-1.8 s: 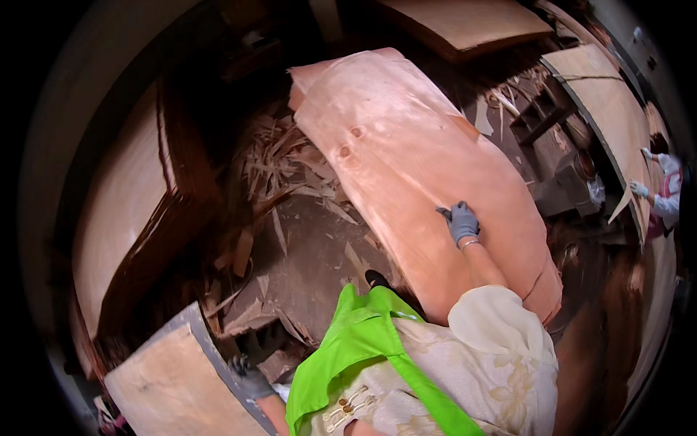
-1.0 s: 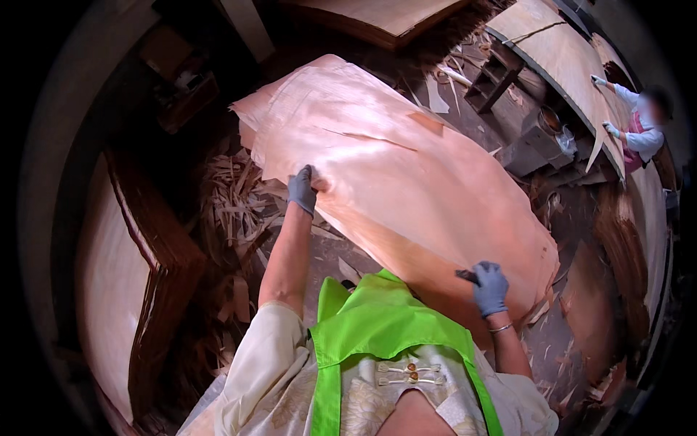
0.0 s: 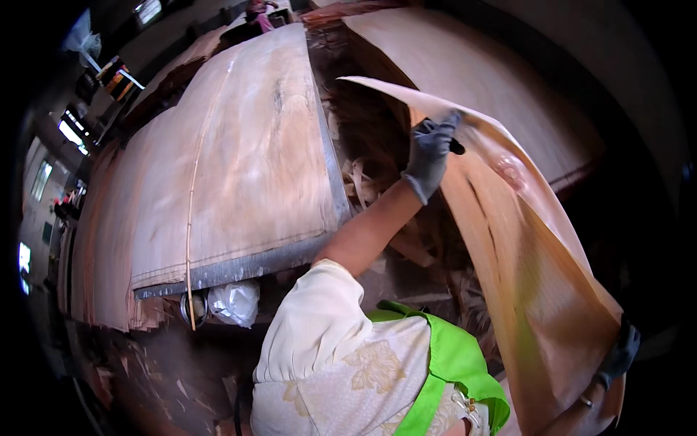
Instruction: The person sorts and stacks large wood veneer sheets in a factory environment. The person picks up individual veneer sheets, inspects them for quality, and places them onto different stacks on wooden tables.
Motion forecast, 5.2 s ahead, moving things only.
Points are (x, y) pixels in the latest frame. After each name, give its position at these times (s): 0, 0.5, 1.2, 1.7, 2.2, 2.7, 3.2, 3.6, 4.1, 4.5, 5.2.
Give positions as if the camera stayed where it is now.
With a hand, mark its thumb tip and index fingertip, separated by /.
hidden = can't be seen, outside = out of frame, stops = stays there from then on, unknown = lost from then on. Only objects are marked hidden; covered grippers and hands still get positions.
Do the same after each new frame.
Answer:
pinkish narrow veneer sheet: (523, 251) (423, 96) (290, 41) (298, 114) (302, 129) (300, 134) (297, 117) (296, 119) (297, 116) (305, 79) (294, 108)
small dark utility knife: (486, 200) (502, 62) (305, 2) (339, 76) (335, 109) (334, 91) (287, 79) (280, 92) (290, 74) (310, 42) (265, 78)
left hand: (451, 116)/(460, 128) (280, 43)/(287, 47) (167, 137)/(149, 147) (336, 273)/(329, 275) (286, 152)/(264, 163) (281, 149)/(261, 153) (279, 159)/(259, 162) (272, 155)/(258, 154) (277, 155)/(264, 159) (297, 130)/(291, 126) (279, 156)/(272, 161)
right hand: (623, 330)/(627, 318) (514, 66)/(514, 62) (312, 4)/outside (339, 75)/(330, 72) (336, 108)/(331, 107) (337, 92)/(334, 94) (292, 80)/(283, 77) (284, 86)/(280, 87) (292, 70)/(289, 70) (311, 41)/(308, 40) (269, 76)/(268, 77)

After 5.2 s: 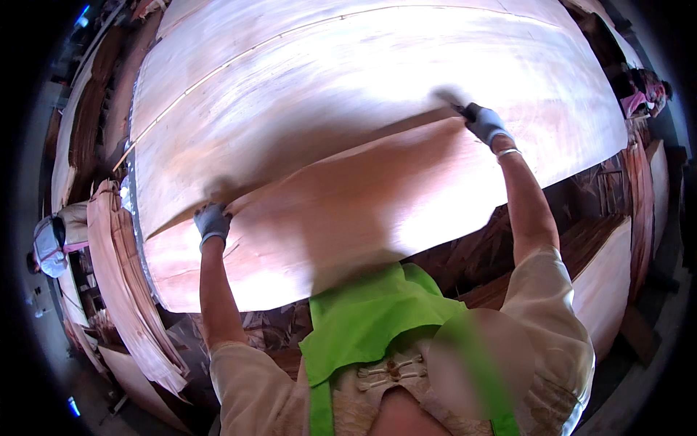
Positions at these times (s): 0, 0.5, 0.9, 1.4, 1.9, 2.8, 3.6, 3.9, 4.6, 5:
pinkish narrow veneer sheet: (327, 218) (313, 215) (289, 231) (317, 216) (339, 209) (272, 242) (314, 219) (330, 212) (338, 210) (332, 211)
small dark utility knife: (463, 111) (457, 96) (278, 185) (273, 181) (436, 140) hidden (323, 202) (419, 180) (470, 117) (429, 109)
curled veneer offcut: hidden hidden hidden hidden hidden hidden hidden (449, 127) (446, 115) (416, 102)
left hand: (228, 217)/(222, 208) (284, 214)/(280, 202) (245, 204)/(226, 198) (242, 208)/(232, 199) (238, 211)/(226, 202) (248, 204)/(225, 196) (275, 211)/(268, 195) (271, 215)/(267, 195) stops
right hand: (468, 120)/(468, 116) (460, 112)/(456, 101) (287, 185)/(284, 180) (286, 181)/(283, 176) (442, 146)/(433, 141) (244, 200)/(245, 190) (328, 203)/(323, 199) (420, 187)/(430, 179) (481, 125)/(475, 115) (442, 117)/(434, 102)

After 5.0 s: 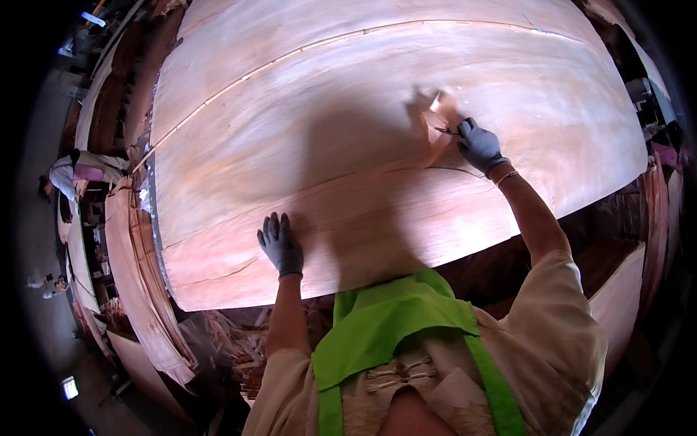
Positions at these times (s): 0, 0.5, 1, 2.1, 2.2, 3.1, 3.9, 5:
pinkish narrow veneer sheet: (348, 231) (326, 233) (303, 228) (303, 243) (304, 249) (291, 275) (252, 324) (215, 150)
small dark utility knife: (451, 133) (430, 139) hidden (361, 179) (362, 182) (361, 177) (387, 309) (154, 5)
left hand: (288, 233)/(285, 215) (291, 227)/(284, 210) (301, 227)/(292, 209) (232, 233)/(226, 219) (231, 238)/(227, 230) (256, 289)/(256, 278) (185, 380)/(184, 370) (135, 195)/(134, 190)
right hand: (464, 142)/(457, 126) (440, 142)/(438, 136) (466, 260)/(469, 242) (371, 201)/(362, 182) (370, 202)/(361, 182) (370, 199)/(363, 182) (391, 320)/(379, 292) (145, 25)/(158, 8)

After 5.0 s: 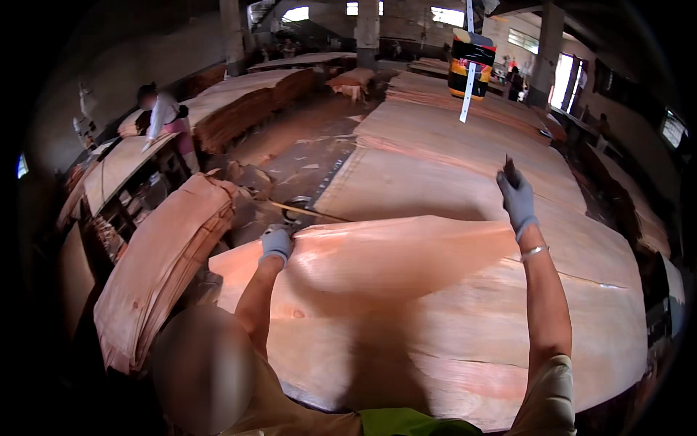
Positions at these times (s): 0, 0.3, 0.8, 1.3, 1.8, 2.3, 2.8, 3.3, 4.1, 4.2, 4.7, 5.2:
pinkish narrow veneer sheet: (365, 267) (344, 259) (344, 245) stops
small dark utility knife: (510, 171) (500, 160) (485, 144) (493, 278) (548, 341) (430, 431) (424, 375) (424, 376) (495, 401) (490, 401) (522, 380) (503, 375)
white tape strip: (467, 96) (470, 93) (475, 99) (483, 243) (520, 339) (416, 425) (413, 365) (413, 369) (485, 405) (484, 410) (519, 377) (507, 374)
left hand: (292, 236)/(293, 230) (326, 233)/(327, 219) (363, 209)/(361, 194) (505, 166)/(506, 170) (506, 331)/(506, 331) (409, 410)/(412, 407) (412, 346)/(412, 342) (398, 361)/(410, 361) (470, 400)/(484, 394) (470, 403)/(481, 396) (485, 380)/(495, 371) (495, 373)/(501, 368)
right hand: (498, 176)/(502, 171) (479, 108)/(479, 113) (470, 125)/(465, 124) (472, 277)/(461, 270) (523, 341)/(527, 321) (420, 435)/(418, 434) (411, 378)/(413, 376) (410, 379)/(411, 379) (483, 403)/(486, 400) (480, 406)/(486, 400) (511, 382)/(506, 389) (496, 378)/(496, 375)

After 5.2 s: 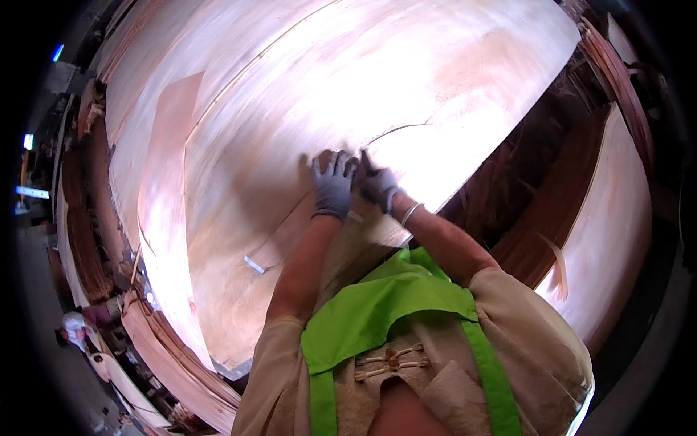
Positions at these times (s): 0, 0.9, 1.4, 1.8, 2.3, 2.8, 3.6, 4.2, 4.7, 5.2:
pinkish narrow veneer sheet: (166, 218) (166, 218) (166, 218) (166, 218) (166, 218) (166, 218) (203, 242) (175, 291) (194, 380) (189, 395)
small dark utility knife: (366, 162) (426, 117) (549, 257) (497, 263) (403, 268) (300, 266) (311, 269) (226, 304) (164, 329) hidden
white tape strip: (355, 172) (434, 124) (436, 128) stops
left hand: (349, 177)/(351, 163) (414, 134)/(422, 122) (411, 137)/(432, 129) (376, 247)/(368, 228) (315, 347)/(298, 340) (295, 402)/(283, 401) (179, 313)/(173, 312) (157, 345)/(157, 342) outside outside
right hand: (358, 176)/(361, 169) (435, 131)/(434, 132) (549, 257)/(548, 249) (506, 222)/(502, 217) (417, 234)/(415, 235) (283, 264)/(291, 274) (309, 272)/(313, 280) (226, 310)/(229, 308) (158, 335)/(162, 320) (145, 355)/(142, 350)

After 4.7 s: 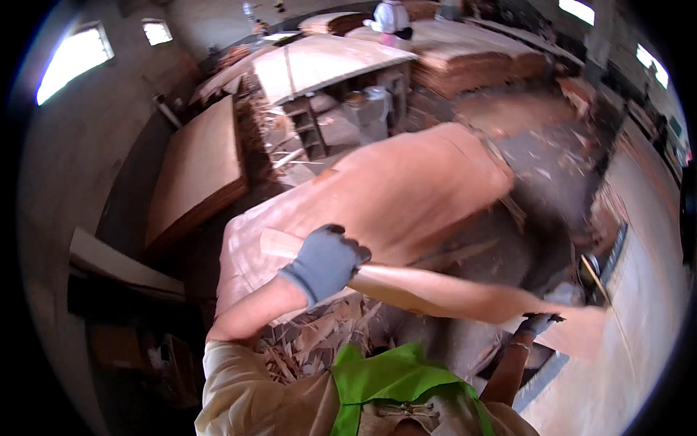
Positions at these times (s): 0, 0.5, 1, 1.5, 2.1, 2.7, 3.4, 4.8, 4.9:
pinkish narrow veneer sheet: (436, 292) (364, 211) (331, 194) (344, 189) (554, 217) stops
small dark utility knife: (553, 318) hidden hidden hidden (548, 310) (587, 287) (587, 311) hidden hidden
long thin bamboo stick: (610, 305) (610, 305) (610, 305) (610, 305) (610, 305) (657, 302) (657, 319) (666, 295) (666, 298)
large pale veneer sheet: (637, 305) (637, 305) (637, 305) (637, 305) (637, 305) (637, 305) (637, 305) (662, 299) (648, 335)
left hand: (353, 266)/(364, 260) (264, 240)/(261, 237) (241, 256)/(238, 253) (368, 237)/(371, 216) (427, 247)/(430, 238) (539, 235)/(543, 234) (603, 232)/(606, 231) (659, 231)/(662, 239) (657, 267)/(657, 279)
right hand: (555, 310)/(556, 313) (448, 171)/(455, 168) (395, 204)/(394, 205) (480, 312)/(480, 311) (545, 300)/(540, 301) (586, 283)/(585, 279) (590, 303)/(586, 301) (599, 267)/(599, 267) (589, 262)/(589, 263)

